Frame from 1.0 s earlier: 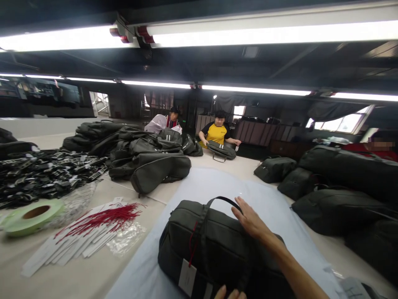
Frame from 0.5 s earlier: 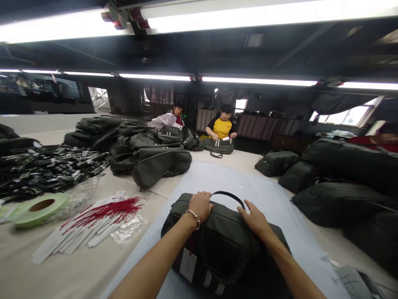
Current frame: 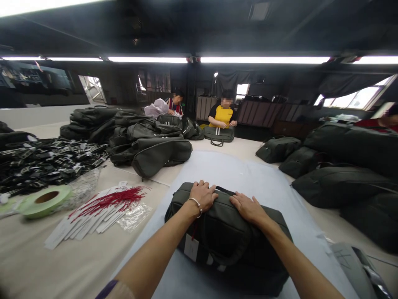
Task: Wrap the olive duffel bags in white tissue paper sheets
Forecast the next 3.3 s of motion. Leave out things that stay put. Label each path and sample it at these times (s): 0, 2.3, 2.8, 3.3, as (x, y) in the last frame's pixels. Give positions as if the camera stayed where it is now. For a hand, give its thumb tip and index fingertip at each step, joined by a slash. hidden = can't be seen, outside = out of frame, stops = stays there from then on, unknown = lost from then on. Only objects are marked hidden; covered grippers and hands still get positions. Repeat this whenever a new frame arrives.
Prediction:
olive duffel bag with white stripes and hang tag: (227, 233) hidden hidden (211, 240)
white tissue paper sheet: (230, 195) (214, 189) (213, 186) (231, 169)
right hand: (232, 195)/(231, 194) (239, 171)/(238, 169) (238, 172)/(239, 172) (251, 163)/(254, 164)

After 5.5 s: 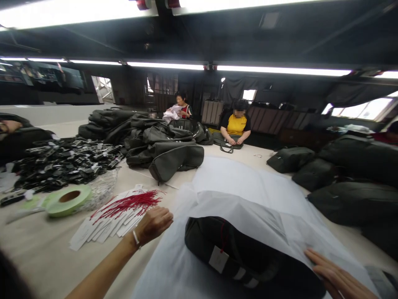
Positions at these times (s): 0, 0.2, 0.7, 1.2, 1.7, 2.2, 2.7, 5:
white tissue paper sheet: (246, 220) (245, 219) (255, 220) (243, 218) (240, 242) outside outside (244, 229)
left hand: (168, 214)/(167, 218) (166, 193)/(168, 192) (246, 219)/(251, 204) (220, 196)/(215, 187) (150, 251)/(142, 265) outside outside (200, 172)/(199, 178)
right hand: (317, 280)/(306, 267) (318, 276)/(308, 254) (282, 235)/(275, 215) unknown

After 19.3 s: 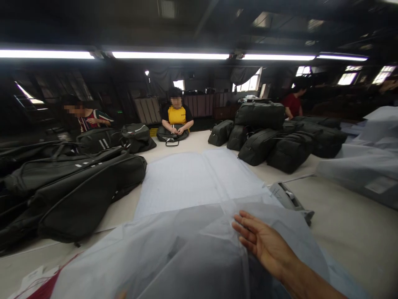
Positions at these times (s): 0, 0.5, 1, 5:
white tissue paper sheet: (193, 253) (190, 269) (188, 278) (202, 268)

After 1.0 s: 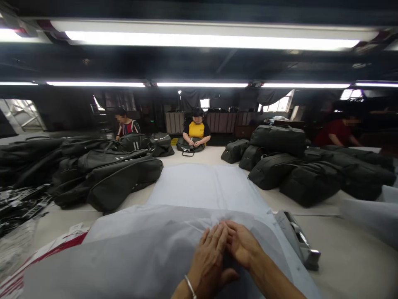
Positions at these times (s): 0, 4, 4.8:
white tissue paper sheet: (171, 249) (182, 244) (173, 248)
left hand: (237, 280)/(227, 229) (234, 243)/(229, 232) (224, 230)/(224, 229)

